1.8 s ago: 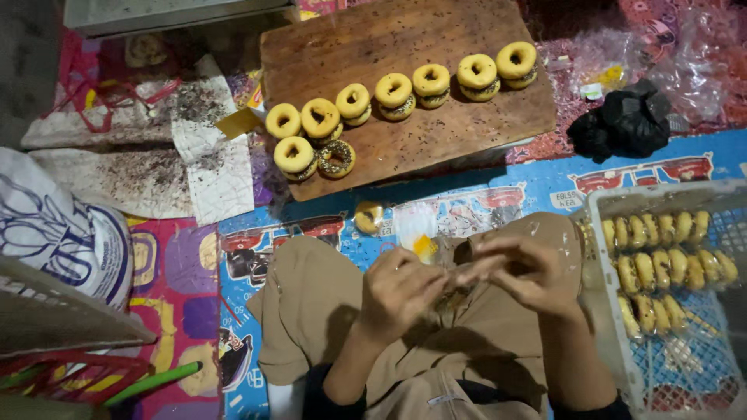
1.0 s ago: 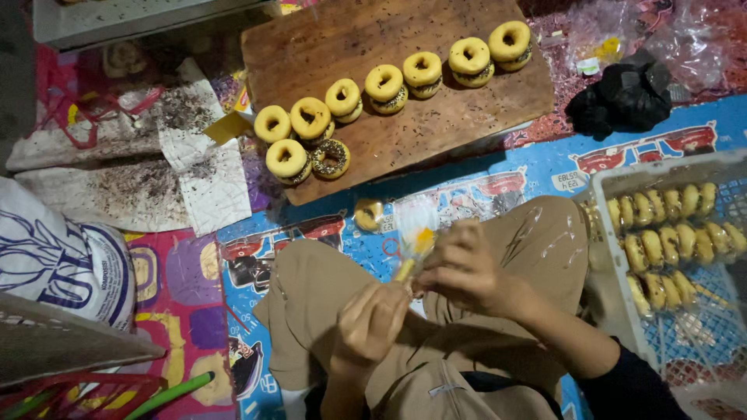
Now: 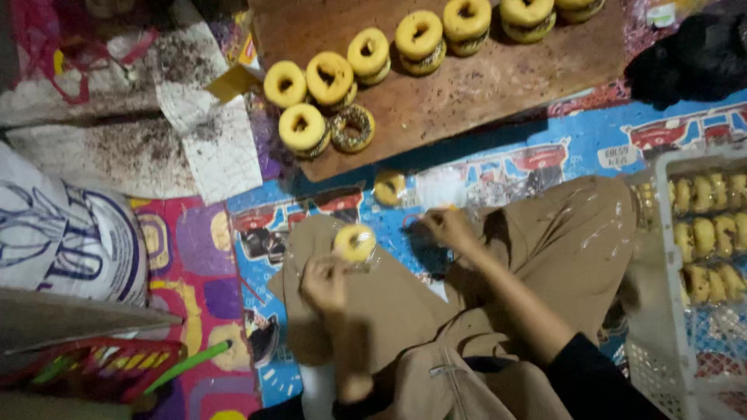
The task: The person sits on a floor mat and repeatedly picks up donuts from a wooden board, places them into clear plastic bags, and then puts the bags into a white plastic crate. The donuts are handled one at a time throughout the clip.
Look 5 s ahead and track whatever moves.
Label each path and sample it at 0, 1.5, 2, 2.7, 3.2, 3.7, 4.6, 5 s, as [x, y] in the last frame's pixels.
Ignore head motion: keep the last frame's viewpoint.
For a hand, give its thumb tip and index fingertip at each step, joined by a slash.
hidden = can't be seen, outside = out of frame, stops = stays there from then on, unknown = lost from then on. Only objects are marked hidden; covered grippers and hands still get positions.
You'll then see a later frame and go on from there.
bagged yellow donut: [390, 188] hidden hidden hidden hidden hidden [388, 217] [689, 263]
bagged yellow donut: [355, 244] hidden hidden [398, 207] [398, 207] [398, 207] [408, 207] outside
chocolate sprinkle donut: [351, 128] [343, 224] [357, 255] [511, 390] outside [368, 268] [404, 200] outside
clear plastic bag with yellow logo: hidden [331, 223] [367, 222] [486, 311] [429, 309] [366, 255] [391, 201] [724, 248]
left hand: [341, 257]/[335, 255] [298, 224]/[307, 207] [365, 231]/[365, 183] [460, 302]/[454, 291] [402, 336]/[397, 331] [345, 265]/[340, 271] [384, 195]/[370, 187] [528, 275]/[530, 232]
right hand: [420, 219]/[425, 224] [365, 238]/[373, 197] [400, 251]/[400, 210] [511, 285]/[493, 273] [485, 249]/[474, 227] [391, 247]/[393, 252] [376, 216]/[384, 195] [664, 268]/outside

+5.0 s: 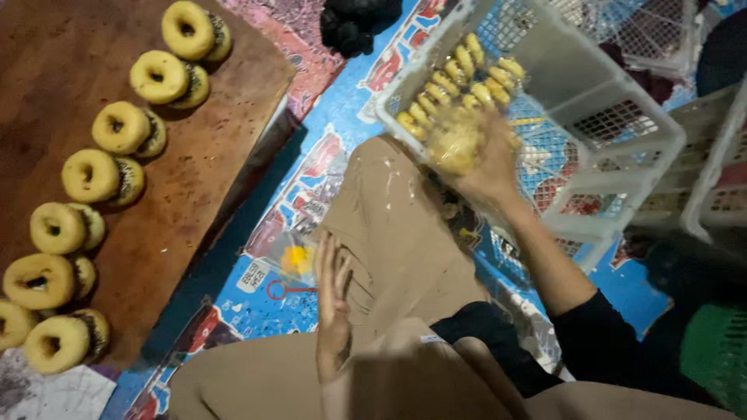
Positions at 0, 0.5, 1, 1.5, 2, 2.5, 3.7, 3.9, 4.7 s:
bagged yellow donut: [455, 152] [504, 96] hidden hidden hidden hidden hidden hidden hidden
bagged yellow donut: [455, 140] [499, 84] hidden hidden hidden hidden hidden hidden hidden
chocolate sprinkle donut: [458, 128] [496, 71] hidden hidden hidden hidden hidden hidden hidden
chocolate sprinkle donut: [56, 344] [56, 344] [56, 344] [56, 344] [50, 357] [193, 398] outside outside [208, 406]
clear plastic bag with yellow logo: [458, 128] [496, 71] hidden hidden hidden hidden hidden hidden hidden
clear plastic bag with yellow logo: hidden hidden [292, 264] [279, 284] outside [168, 403] outside outside [207, 406]
left hand: [330, 295]/[327, 240] [252, 330]/[238, 314] [309, 277]/[287, 263] [275, 270]/[269, 259] outside outside/[143, 402] [276, 405]/[259, 413] outside outside
right hand: [442, 172]/[483, 120] [488, 111]/[499, 87] [278, 254]/[266, 247] [299, 270]/[268, 267] [91, 356]/[30, 345] [226, 393]/[198, 367] [267, 392]/[237, 379] [283, 410]/[262, 409] [233, 355]/[238, 357]

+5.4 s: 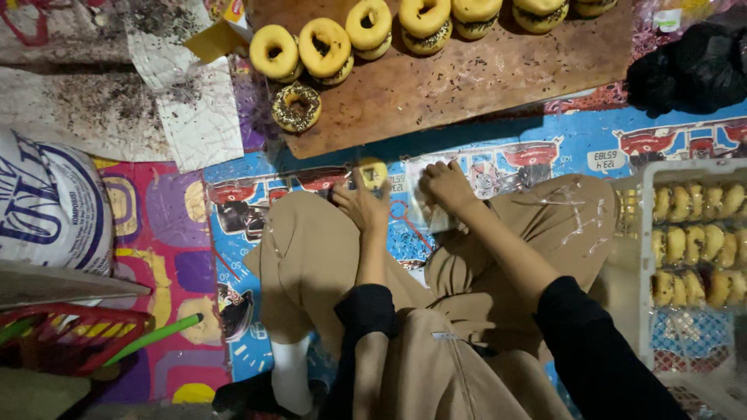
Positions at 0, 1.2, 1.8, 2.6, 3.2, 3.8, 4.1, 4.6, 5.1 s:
chocolate sprinkle donut: [372, 174] hidden hidden [384, 211] [384, 211] hidden hidden hidden hidden
chocolate sprinkle donut: [296, 107] [319, 205] [350, 240] [498, 324] [391, 273] [373, 176] stops
clear plastic bag with yellow logo: [372, 174] hidden hidden [384, 211] [384, 211] hidden hidden hidden hidden
clear plastic bag with yellow logo: [432, 201] [283, 217] [350, 241] [500, 327] [391, 265] [373, 176] stops
clear plastic bag with yellow logo: hidden hidden hidden hidden hidden [429, 201] [432, 205] [391, 200] [274, 207]
left hand: [391, 179]/[353, 165] [249, 224]/[261, 197] [353, 239]/[350, 179] [474, 307]/[464, 308] [368, 226]/[362, 222] [353, 179]/[349, 185] [382, 184]/[371, 173] [353, 215]/[353, 194] [234, 217]/[239, 193]
right hand: [430, 190]/[428, 182] [331, 222]/[343, 174] [396, 249]/[398, 231] [481, 314]/[480, 299] [414, 231]/[410, 224] [440, 195]/[439, 176] [438, 196]/[434, 191] [408, 254]/[393, 213] [328, 74]/[309, 17]

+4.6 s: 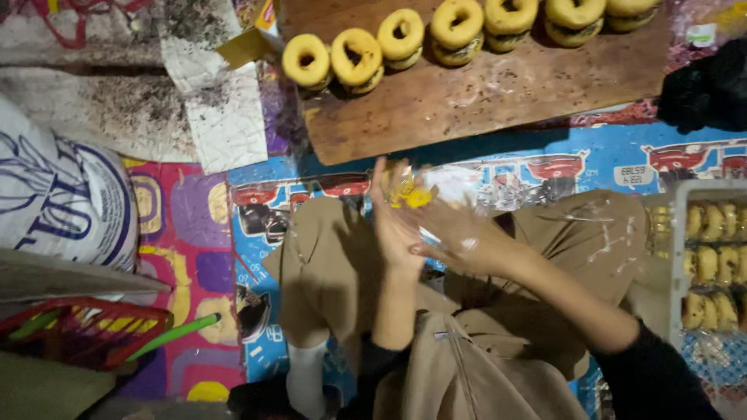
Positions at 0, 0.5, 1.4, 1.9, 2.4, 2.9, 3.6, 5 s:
chocolate sprinkle donut: [393, 171] [393, 171] [393, 171] [393, 171] [393, 171] [393, 171] [393, 171] [703, 323]
chocolate sprinkle donut: [356, 55] [351, 41] [366, 204] [473, 319] [479, 283] [384, 266] [340, 239] [718, 316]
clear plastic bag with yellow logo: [393, 171] [393, 171] [393, 171] [393, 171] [393, 171] [393, 171] [393, 171] [703, 323]
clear plastic bag with yellow logo: [411, 195] [296, 196] [371, 207] [470, 304] [487, 279] [383, 256] [340, 239] [712, 314]
left hand: [372, 208]/[373, 187] [257, 204]/[262, 181] [370, 213]/[371, 166] [458, 263]/[448, 258] [457, 332]/[474, 313] [352, 216]/[353, 213] [319, 244]/[312, 251] [539, 327]/[549, 260]
right hand: [425, 250]/[412, 208] [354, 68]/[339, 10] [418, 233]/[436, 187] [490, 267]/[482, 209] [497, 266]/[495, 258] [401, 207]/[396, 194] [368, 233]/[370, 241] [657, 334]/[744, 310]

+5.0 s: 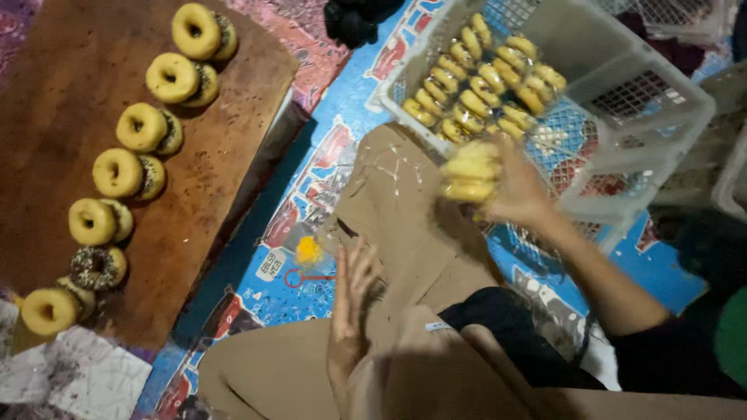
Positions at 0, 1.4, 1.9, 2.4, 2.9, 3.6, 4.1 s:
chocolate sprinkle donut: [92, 220] [92, 220] [92, 220] [92, 220] [92, 220] [265, 306] [254, 335]
clear plastic bag with yellow logo: hidden [302, 247] [302, 252] [304, 270] [222, 349] [229, 321] [251, 339]
left hand: [347, 326]/[342, 252] [315, 267]/[298, 259] [282, 277]/[273, 275] [294, 260]/[299, 254] [203, 366]/[207, 339] [220, 328]/[212, 312] [249, 336]/[224, 331]
right hand: [466, 206]/[485, 138] [302, 238]/[289, 224] [296, 234]/[285, 232] [317, 262]/[309, 264] [204, 291]/[203, 284] [292, 305]/[275, 277] [270, 332]/[257, 329]

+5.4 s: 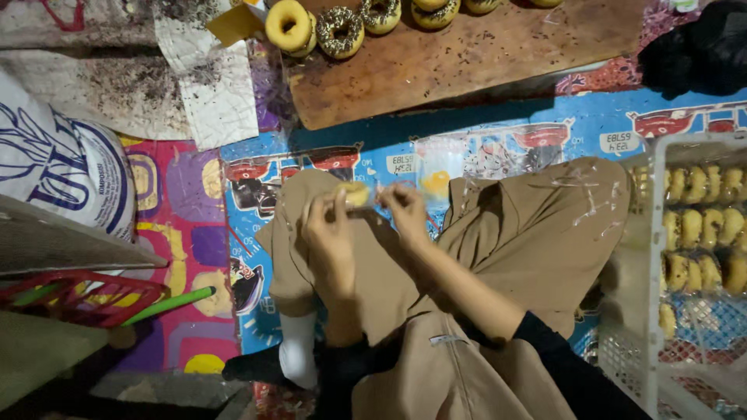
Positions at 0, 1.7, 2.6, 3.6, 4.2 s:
chocolate sprinkle donut: [354, 195] [381, 150] stops
chocolate sprinkle donut: [431, 2] outside [408, 190] [465, 252] [396, 250]
clear plastic bag with yellow logo: [356, 195] [381, 150] stops
clear plastic bag with yellow logo: hidden [359, 184] [398, 185] [459, 234] [397, 236]
left hand: [339, 197]/[334, 208] [335, 178]/[347, 173] [402, 183]/[402, 154] [449, 264]/[446, 261] [369, 201]/[366, 200]
right hand: [379, 192]/[379, 202] [422, 17]/outside [433, 214]/[438, 201] [468, 273]/[463, 261] [429, 247]/[412, 207]

